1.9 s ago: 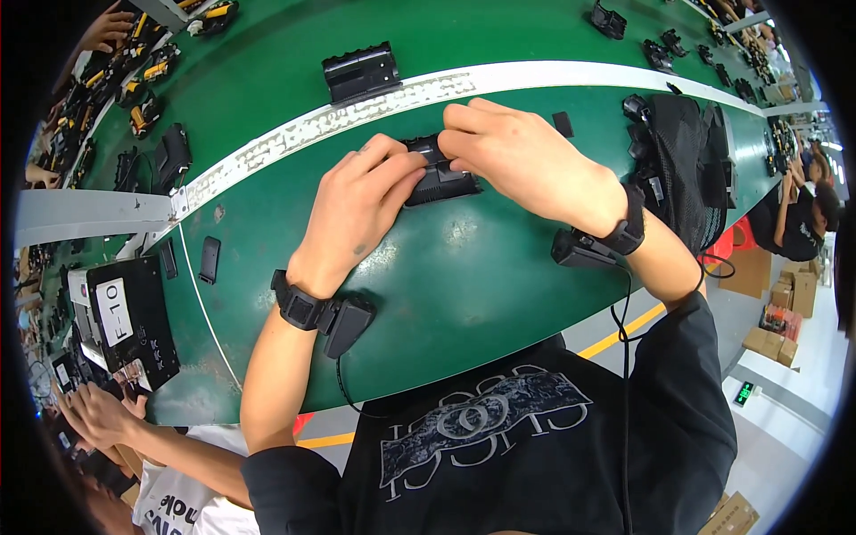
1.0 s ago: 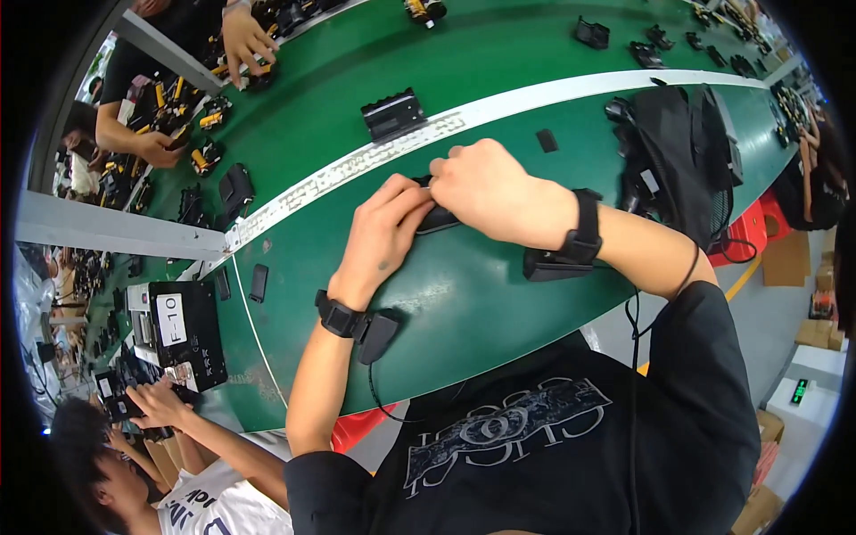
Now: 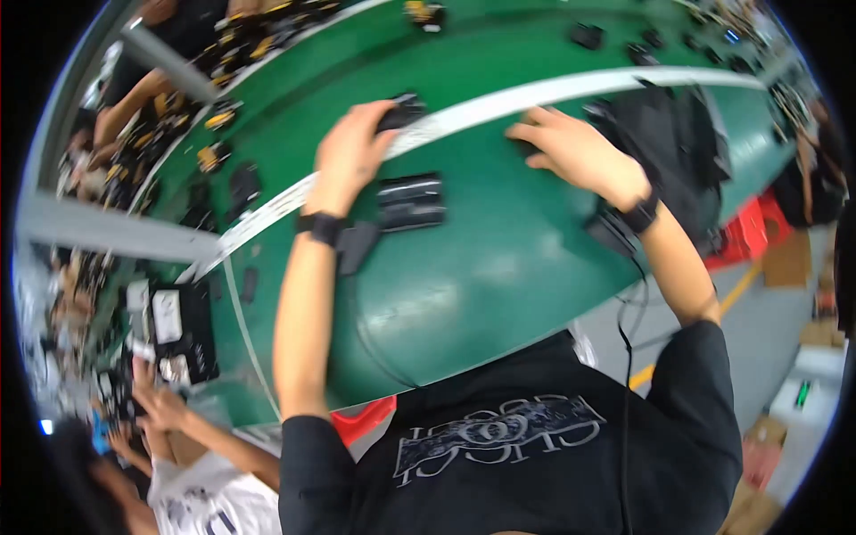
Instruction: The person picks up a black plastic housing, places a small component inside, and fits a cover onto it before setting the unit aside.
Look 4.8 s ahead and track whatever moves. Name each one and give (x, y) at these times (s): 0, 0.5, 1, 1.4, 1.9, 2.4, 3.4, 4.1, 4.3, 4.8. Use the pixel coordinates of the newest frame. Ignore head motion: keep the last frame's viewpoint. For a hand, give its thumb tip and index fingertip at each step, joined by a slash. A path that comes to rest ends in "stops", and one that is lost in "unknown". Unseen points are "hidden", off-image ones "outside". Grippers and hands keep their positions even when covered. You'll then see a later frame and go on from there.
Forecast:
black plastic housing: (411, 202) (411, 202) (411, 202) (411, 202) (411, 202) (411, 202) (411, 202) (432, 218) (433, 205) (461, 111)
black plastic housing: (399, 114) (408, 157) (414, 159) (408, 161) (412, 159) (412, 153) (401, 168) (401, 73) stops
flat black plastic cover: hidden hidden hidden hidden hidden (296, 140) (298, 164) (309, 157) (309, 161) (276, 234)
small black component: (526, 144) (487, 149) (432, 153) hidden hidden hidden hidden hidden hidden hidden
left hand: (394, 132)/(392, 105) (412, 183)/(407, 170) (416, 188)/(409, 179) (419, 188)/(414, 157) (422, 184)/(423, 156) (309, 141)/(272, 124) (278, 165)/(285, 158) (300, 172)/(293, 161) (309, 165)/(300, 154) (278, 243)/(273, 228)
right hand: (535, 154)/(520, 131) (500, 143)/(500, 135) (441, 154)/(440, 146) (438, 150)/(433, 142) (449, 146)/(441, 140) (447, 157)/(439, 147) (424, 172)/(418, 163) (454, 213)/(447, 194) (456, 207)/(455, 194) (563, 121)/(563, 99)

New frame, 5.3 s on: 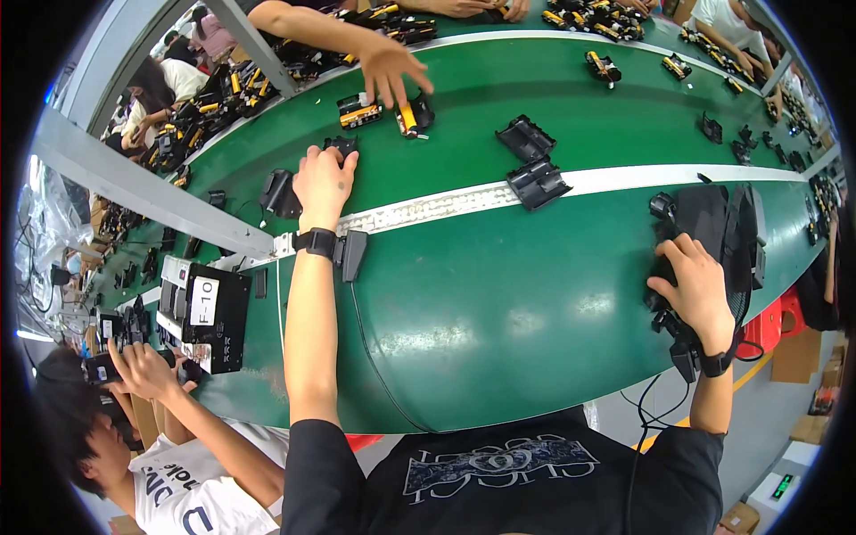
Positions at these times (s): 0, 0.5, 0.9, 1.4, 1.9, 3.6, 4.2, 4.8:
black plastic housing: (340, 150) (411, 178) (461, 241) (468, 246) (468, 246) (488, 251) (494, 253) (491, 257)
small black component: hidden hidden (628, 242) hidden hidden (578, 234) (565, 231) (506, 250)
left hand: (352, 160)/(336, 159) (402, 201)/(394, 192) (450, 270)/(446, 257) (314, 186)/(308, 162) (303, 169)/(288, 147) (492, 281)/(494, 235) (488, 281)/(492, 241) (486, 288)/(495, 252)
right hand: (657, 283)/(661, 254) (668, 274)/(669, 255) (629, 252)/(637, 240) (547, 276)/(564, 270) (551, 266)/(565, 265) (589, 234)/(575, 219) (567, 238)/(564, 220) (509, 260)/(521, 251)

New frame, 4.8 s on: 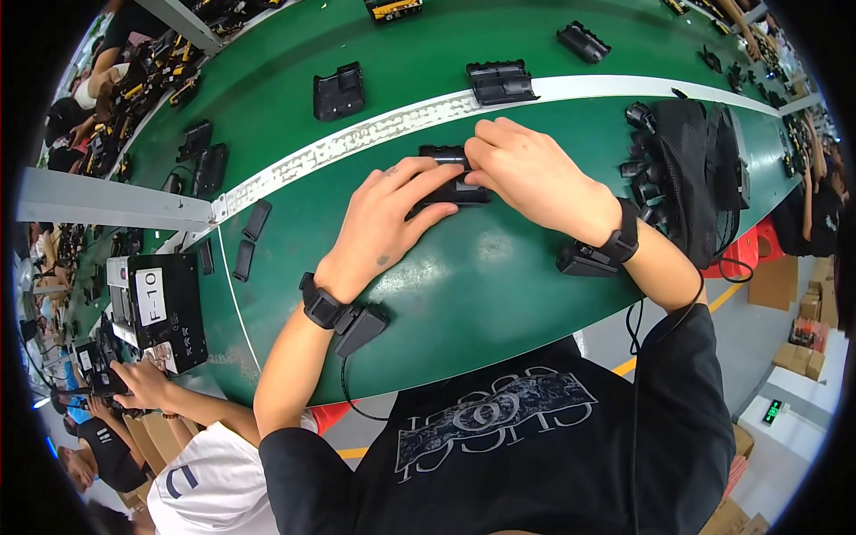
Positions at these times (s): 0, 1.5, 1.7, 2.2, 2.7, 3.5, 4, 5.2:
black plastic housing: (338, 91) (379, 74) (382, 91) (477, 169) (511, 194) (508, 185) (507, 177) (475, 163)
small black component: hidden hidden hidden (626, 188) (544, 186) (544, 171) hidden hidden
left hand: (450, 211)/(455, 169) (356, 71)/(376, 58) (355, 86)/(359, 77) (444, 169)/(437, 157) (490, 219)/(483, 193) (490, 223)/(497, 184) (490, 222)/(510, 179) (477, 195)/(483, 158)
right hand: (473, 177)/(485, 166) (640, 158)/(640, 149) (659, 198)/(657, 187) (620, 195)/(627, 192) (554, 190)/(552, 179) (549, 176)/(554, 164) (528, 182)/(538, 173) (555, 175)/(553, 151)

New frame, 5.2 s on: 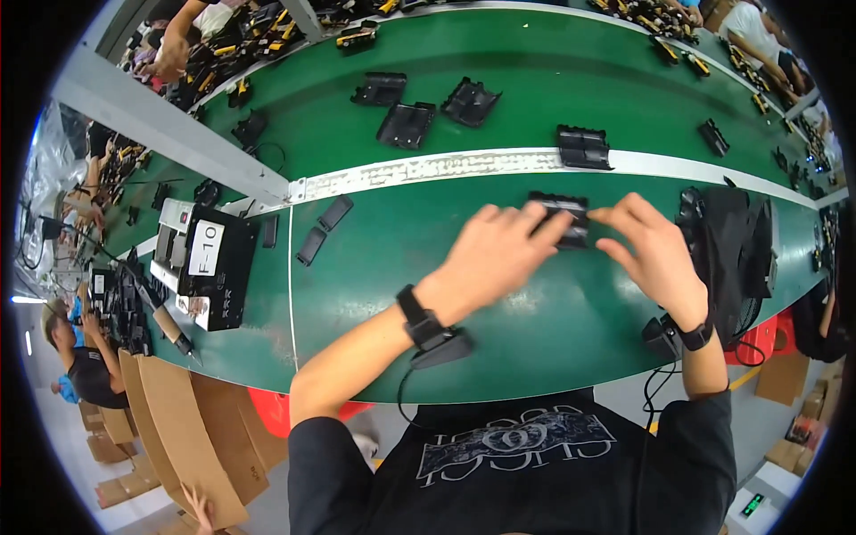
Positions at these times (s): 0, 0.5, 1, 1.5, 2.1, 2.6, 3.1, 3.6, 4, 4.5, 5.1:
black plastic housing: (559, 221) (547, 114) (565, 116) stops
black plastic housing: (405, 124) (405, 124) (444, 121) (416, 160) (539, 212) (565, 223) (563, 251) (533, 247) (533, 250) stops
small black component: hidden (661, 251) (640, 237) hidden hidden hidden hidden (582, 239) (565, 241) (534, 239) hidden
left hand: (544, 247)/(557, 215) (526, 136)/(531, 104) (432, 135)/(414, 117) (481, 183)/(462, 166) (515, 181)/(514, 153) (567, 223)/(563, 196) (564, 251)/(552, 232) (521, 261)/(501, 246) (529, 277)/(517, 256) (509, 256)/(512, 249) (510, 256)/(511, 249)
right hand: (615, 243)/(617, 222) (662, 261)/(666, 244) (646, 239)/(648, 229) (625, 258)/(616, 252) (602, 222)/(599, 209) (596, 207)/(592, 195) (581, 210)/(577, 198) (592, 242)/(595, 228) (576, 240)/(577, 230) (560, 251)/(555, 243) (558, 252)/(554, 247)

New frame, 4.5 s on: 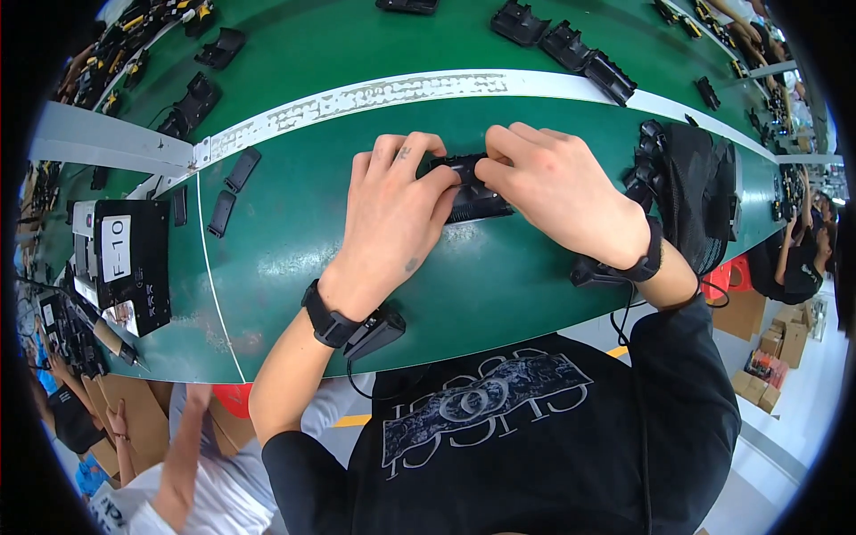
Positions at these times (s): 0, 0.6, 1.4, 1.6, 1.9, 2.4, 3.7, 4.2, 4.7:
black plastic housing: (471, 187) (470, 185) (479, 168) (493, 173) (521, 160) (480, 71) (435, 29) stops
black plastic housing: (407, 4) (407, 4) (407, 4) (407, 4) (407, 4) (407, 4) outside (487, 29) (469, 157)
left hand: (446, 193)/(448, 184) (446, 192)/(447, 184) (457, 176)/(454, 174) (469, 178)/(467, 179) (496, 164)/(489, 165) (458, 93)/(453, 80) (536, 23)/(533, 15) (508, 147)/(500, 138) (436, 197)/(443, 169)
right hand: (505, 184)/(500, 175) (503, 185)/(498, 179) (496, 170)/(496, 155) (508, 174)/(507, 163) (513, 158)/(511, 148) (643, 152)/(640, 129) (613, 184)/(618, 180) (542, 189)/(549, 174) (528, 197)/(540, 173)

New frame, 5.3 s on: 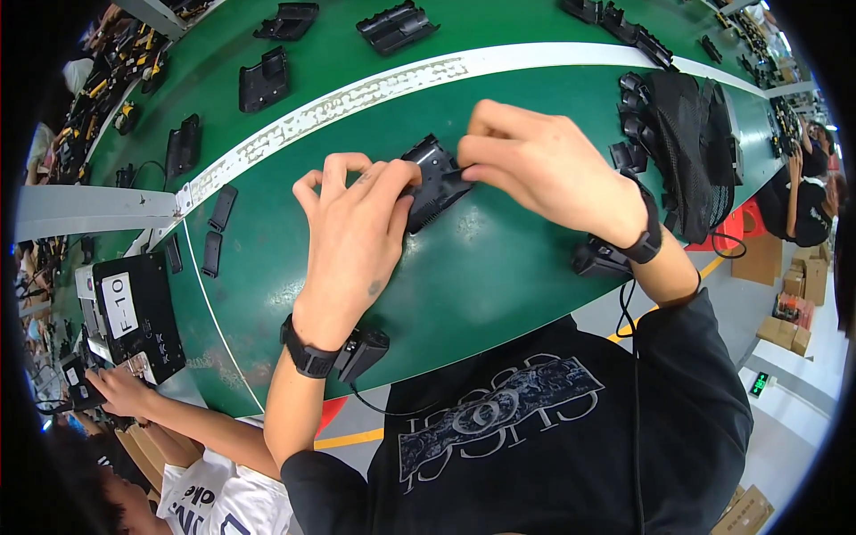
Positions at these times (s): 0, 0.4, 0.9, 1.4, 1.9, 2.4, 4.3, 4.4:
black plastic housing: (428, 182) (440, 176) hidden hidden hidden (479, 29) stops
black plastic housing: (263, 80) (263, 80) (263, 80) (263, 80) (263, 80) (263, 80) (468, 126) (461, 133)
left hand: (406, 201)/(413, 184) (425, 187)/(430, 172) (469, 134)/(457, 134) (457, 96)/(446, 95) (510, 39)/(493, 33) (434, 30)/(433, 19) (454, 158)/(431, 139) (455, 166)/(429, 143)
right hand: (477, 169)/(483, 156) (461, 175)/(463, 158) (480, 120)/(467, 107) (449, 129)/(441, 105) (612, 107)/(610, 79) (623, 131)/(628, 121) (548, 144)/(549, 133) (538, 147)/(542, 134)

